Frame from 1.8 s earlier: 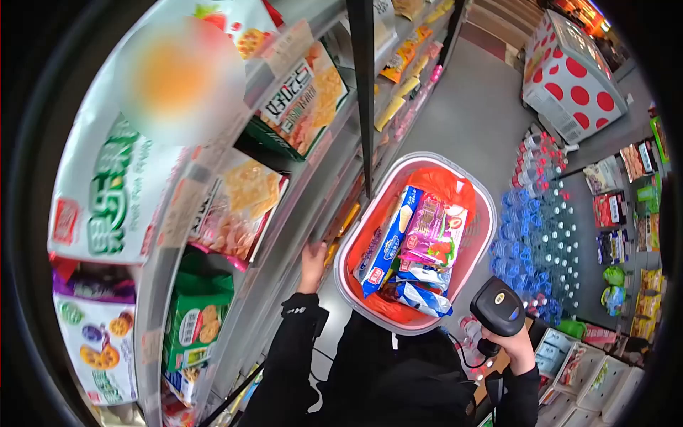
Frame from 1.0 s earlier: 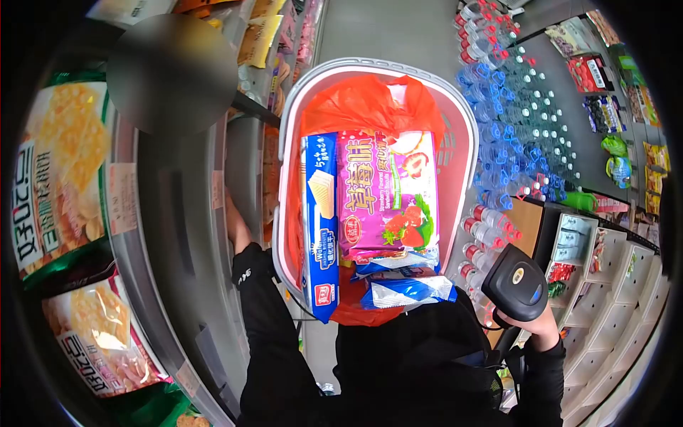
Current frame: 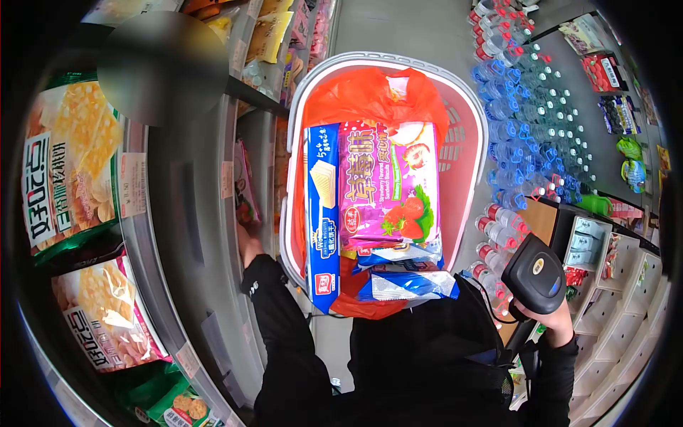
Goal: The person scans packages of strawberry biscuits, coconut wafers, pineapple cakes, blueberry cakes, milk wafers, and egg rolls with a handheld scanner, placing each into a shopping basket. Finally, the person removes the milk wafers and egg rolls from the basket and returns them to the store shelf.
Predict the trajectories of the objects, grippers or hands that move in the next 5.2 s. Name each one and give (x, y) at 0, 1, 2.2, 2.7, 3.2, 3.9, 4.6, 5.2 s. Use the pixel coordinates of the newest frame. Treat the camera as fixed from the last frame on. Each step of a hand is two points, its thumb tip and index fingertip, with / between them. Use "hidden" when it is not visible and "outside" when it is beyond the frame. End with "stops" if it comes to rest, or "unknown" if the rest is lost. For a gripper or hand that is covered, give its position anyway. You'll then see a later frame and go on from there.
black handheld barcode scanner: (535, 275) (557, 280) outside (576, 407) (556, 391) outside outside outside
pink strawberry biscuit pack: (246, 184) (258, 238) outside outside outside outside (397, 425) outside
left hand: (229, 209)/(234, 209) (246, 267)/(249, 256) outside outside/(474, 416) outside outside/(449, 413) (334, 424)/(394, 396) (312, 426)/(332, 405)
right hand: (516, 308)/(522, 277) (534, 326)/(543, 271) outside (567, 412)/(573, 409) (551, 405)/(549, 392) outside outside outside

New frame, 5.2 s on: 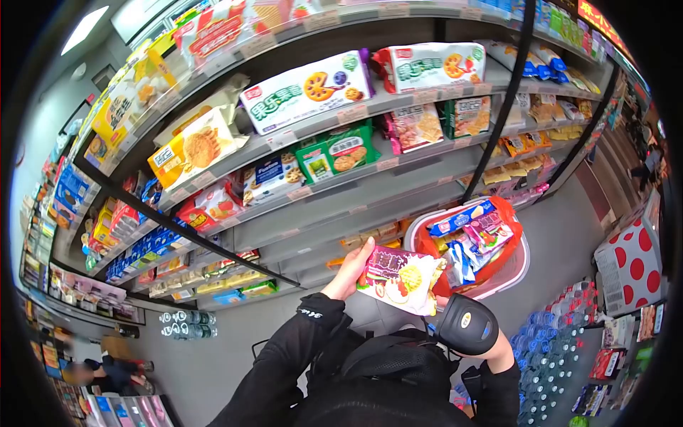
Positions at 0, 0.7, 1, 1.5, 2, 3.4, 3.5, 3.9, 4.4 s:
black handheld barcode scanner: (466, 326) (319, 273) (303, 264) (303, 263) (300, 251) (326, 283) (339, 292) (357, 301) (472, 278)
pink strawberry biscuit pack: (401, 279) (277, 271) (266, 272) (279, 260) (278, 252) hidden hidden hidden (282, 243)
left hand: (370, 239)/(381, 253) (254, 258)/(268, 262) (249, 270)/(259, 274) (265, 264)/(272, 265) (270, 250)/(270, 248) (271, 299)/(276, 294) (272, 293)/(277, 288) (281, 281)/(286, 277) (359, 261)/(362, 258)
right hand: (452, 351)/(449, 306) (310, 297)/(316, 278) (299, 284)/(303, 274) (306, 276)/(305, 266) (303, 262)/(302, 248) (323, 303)/(329, 282) (333, 312)/(341, 295) (349, 322)/(359, 303) (457, 295)/(468, 280)

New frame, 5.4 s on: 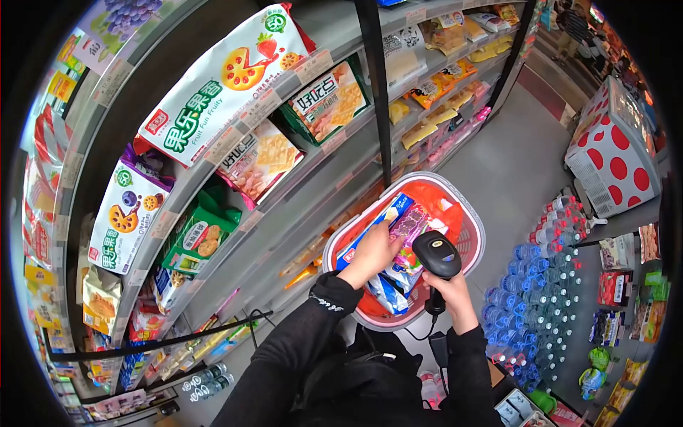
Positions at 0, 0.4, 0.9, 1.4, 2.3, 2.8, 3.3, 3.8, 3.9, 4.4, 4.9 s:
black handheld barcode scanner: (437, 255) (448, 263) (448, 288) (392, 360) (232, 393) (215, 391) (214, 394) (213, 385) (213, 377) (235, 340) (250, 318)
pink strawberry biscuit pack: (412, 235) (416, 241) (414, 258) (373, 284) (208, 367) (200, 377) (197, 380) (221, 371) (230, 371) (237, 350) (228, 309)
left hand: (402, 238)/(389, 222) (408, 244)/(396, 246) (403, 270)/(405, 263) (353, 291)/(372, 287) (204, 371)/(223, 375) (193, 378)/(215, 392) (190, 381)/(210, 394) (214, 368)/(226, 375) (213, 364)/(230, 366) (226, 353)/(235, 346) (227, 320)/(217, 308)
right hand: (425, 275)/(429, 264) (434, 282)/(440, 268) (431, 309)/(441, 284) (389, 384)/(387, 338) (237, 408)/(233, 394) (224, 404)/(219, 391) (222, 408)/(218, 396) (220, 402)/(214, 384) (219, 395)/(212, 372) (240, 353)/(239, 345) (258, 327)/(254, 316)

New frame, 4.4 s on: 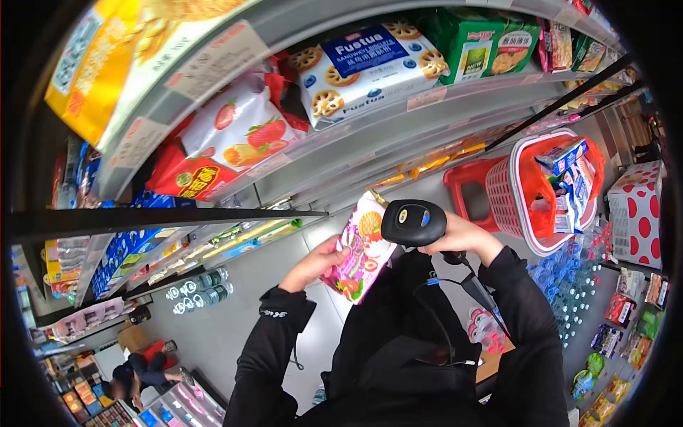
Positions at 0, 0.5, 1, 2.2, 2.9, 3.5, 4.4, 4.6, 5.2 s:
black handheld barcode scanner: (413, 223) (385, 201) (360, 184) (409, 253) (515, 315) (585, 269) (589, 235) (588, 232) (596, 225)
pink strawberry biscuit pack: (361, 247) (345, 181) (332, 182) stops
left hand: (349, 249)/(356, 240) (332, 198)/(328, 175) (318, 184)/(312, 178) (348, 278)/(347, 259) (360, 303)/(363, 290) (480, 260)/(478, 248) (579, 207)/(563, 189) (576, 203)/(554, 191) (584, 215)/(567, 204)
right hand: (422, 246)/(416, 232) (399, 217)/(391, 199) (374, 198)/(367, 184) (432, 266)/(421, 247) (508, 343)/(514, 318) (578, 293)/(584, 269) (589, 254)/(588, 235) (588, 250)/(586, 227) (595, 242)/(593, 219)

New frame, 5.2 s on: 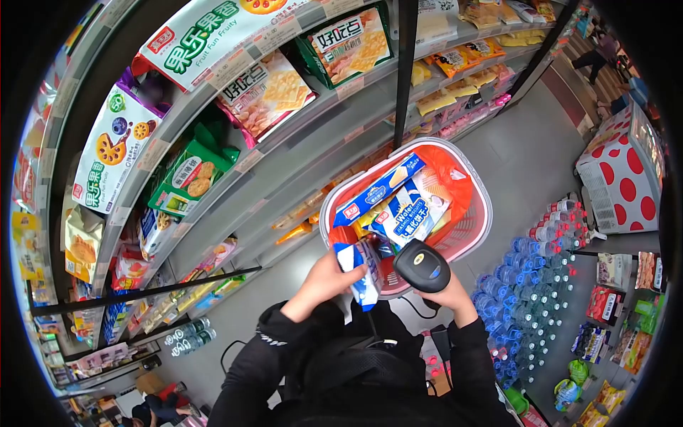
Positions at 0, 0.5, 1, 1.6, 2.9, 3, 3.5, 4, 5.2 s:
black handheld barcode scanner: (422, 267) (421, 264) (455, 243) (458, 302) (336, 339) (337, 338) (330, 330) (279, 354) (275, 240)
blue and white coconut wafer pack: (357, 272) (325, 293) (342, 269) (333, 282) (252, 285) (253, 286) (257, 287) (258, 298) (249, 253)
left hand: (366, 268)/(354, 256) (278, 306)/(287, 269) (275, 283)/(286, 258) (282, 222)/(318, 232) (213, 209)/(259, 209) (212, 207)/(258, 211) (208, 217)/(248, 219) (203, 264)/(222, 263) (231, 264)/(234, 260)
right hand: (414, 291)/(417, 260) (410, 289)/(420, 256) (437, 270)/(441, 242) (432, 326)/(430, 294) (352, 376)/(326, 335) (352, 375)/(325, 331) (342, 374)/(317, 331) (279, 381)/(258, 341) (278, 254)/(279, 249)

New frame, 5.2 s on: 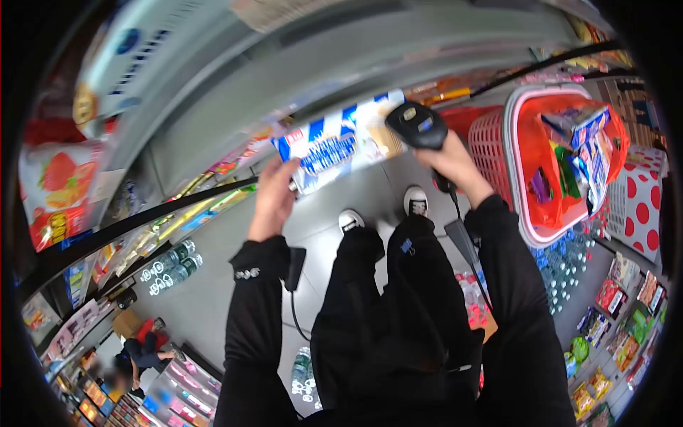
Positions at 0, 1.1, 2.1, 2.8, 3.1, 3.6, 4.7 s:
black handheld barcode scanner: (417, 126) (411, 66) (391, 88) (524, 304) (607, 265) (628, 237) (632, 175)
blue and white coconut wafer pack: (341, 142) (344, 91) hidden hidden hidden (565, 74) hidden
blue and white wafer pack: (576, 126) (576, 126) (576, 126) (576, 126) (576, 126) (580, 119) (562, 127)
left hand: (296, 160)/(299, 153) (331, 123)/(310, 106) (345, 144)/(330, 115) (333, 298)/(332, 276) (454, 266)/(452, 242) (600, 157)/(603, 114) (579, 152)/(587, 126)
right hand: (419, 153)/(418, 144) (403, 83)/(408, 82) (395, 112)/(393, 98) (514, 344)/(523, 304) (593, 295)/(604, 262) (620, 256)/(625, 237) (627, 189)/(627, 174)

